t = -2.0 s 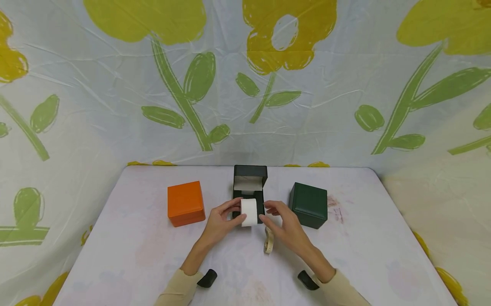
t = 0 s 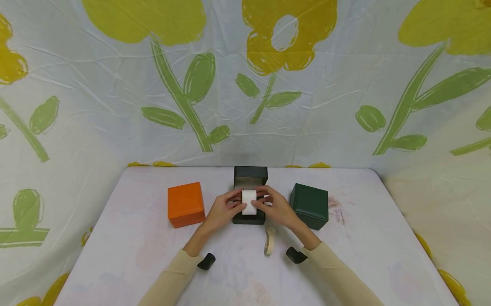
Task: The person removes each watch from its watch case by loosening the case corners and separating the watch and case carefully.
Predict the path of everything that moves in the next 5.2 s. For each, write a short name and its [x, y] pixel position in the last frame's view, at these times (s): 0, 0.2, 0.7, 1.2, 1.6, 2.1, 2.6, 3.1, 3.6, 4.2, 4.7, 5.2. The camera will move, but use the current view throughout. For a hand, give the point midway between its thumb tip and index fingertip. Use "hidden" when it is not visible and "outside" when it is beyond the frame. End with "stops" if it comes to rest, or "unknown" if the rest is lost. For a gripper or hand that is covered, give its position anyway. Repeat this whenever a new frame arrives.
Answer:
left hand: [253, 197] [252, 197] [253, 198] [253, 200] [253, 199] [253, 198] [254, 199] [253, 198] [254, 196] [263, 196] [274, 198] [285, 200]
right hand: [261, 197] [261, 198] [261, 200] [261, 201] [261, 200] [261, 199] [261, 200] [262, 199] [264, 200] [274, 199] [286, 199] [300, 199]

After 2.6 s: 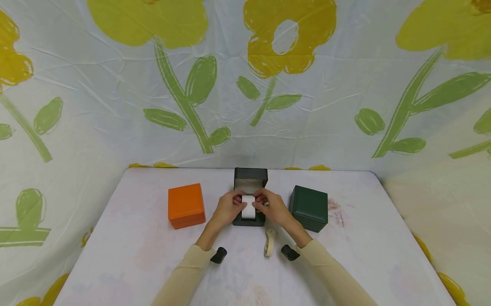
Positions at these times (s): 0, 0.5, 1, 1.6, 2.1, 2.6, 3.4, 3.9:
left hand: [254, 200] [253, 199] [254, 198] [263, 197] [274, 199] [285, 202] [299, 205] [303, 204]
right hand: [261, 201] [262, 201] [264, 201] [274, 200] [286, 201] [300, 200] [313, 202] [318, 201]

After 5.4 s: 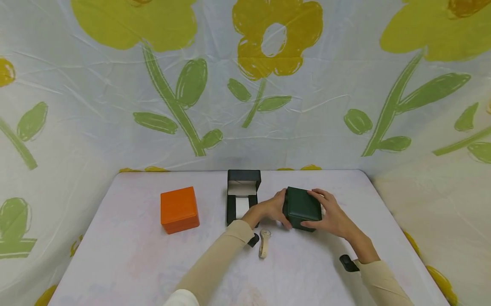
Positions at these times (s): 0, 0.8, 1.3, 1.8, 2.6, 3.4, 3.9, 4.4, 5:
right hand: [314, 208] [315, 210] [316, 207] [316, 201] [324, 182] [330, 180] [332, 180] [331, 183] [329, 194]

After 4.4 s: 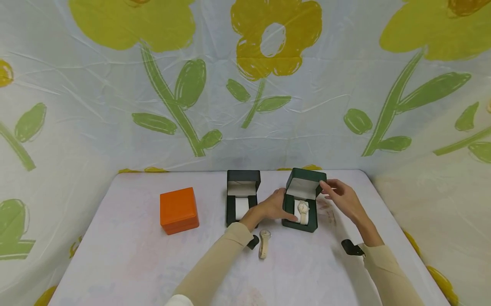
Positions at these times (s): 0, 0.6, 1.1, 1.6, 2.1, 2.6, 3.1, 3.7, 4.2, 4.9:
left hand: [300, 203] [303, 203] [307, 207] [307, 209] [305, 209] [306, 210] stops
right hand: [331, 184] [329, 195] [321, 204] [315, 208] [313, 211] [312, 212] [312, 212] [314, 212] stops

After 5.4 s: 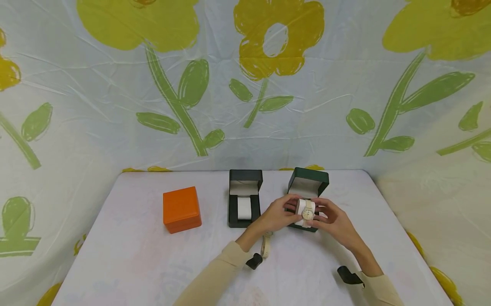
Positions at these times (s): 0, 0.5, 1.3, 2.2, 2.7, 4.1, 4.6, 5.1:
gold-faced cream wristwatch: [308, 214] [306, 216] [300, 222] [288, 224] [282, 225] [277, 221] stops
white watch cushion: [305, 212] [302, 215] [297, 220] [286, 221] [280, 223] [274, 220] stops
left hand: [310, 208] [308, 211] [301, 216] [290, 218] [284, 219] [277, 216] stops
right hand: [319, 213] [316, 217] [311, 220] [300, 222] [294, 222] [282, 223] stops

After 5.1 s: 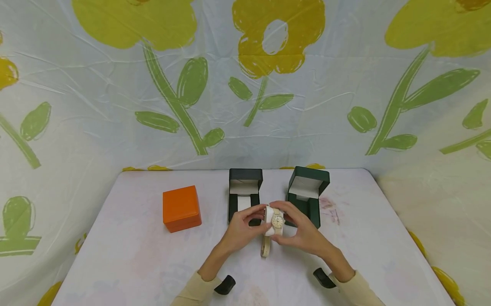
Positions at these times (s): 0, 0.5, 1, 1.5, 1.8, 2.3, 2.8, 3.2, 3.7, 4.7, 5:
gold-faced cream wristwatch: [278, 221] [278, 220] [279, 221] [280, 222] [279, 221] [280, 223] [281, 222] [282, 221] [283, 221] [287, 215] [291, 218]
right hand: [280, 222] [280, 222] [280, 223] [280, 224] [281, 223] [282, 224] [284, 224] [284, 224] [286, 222] [291, 214] [295, 212]

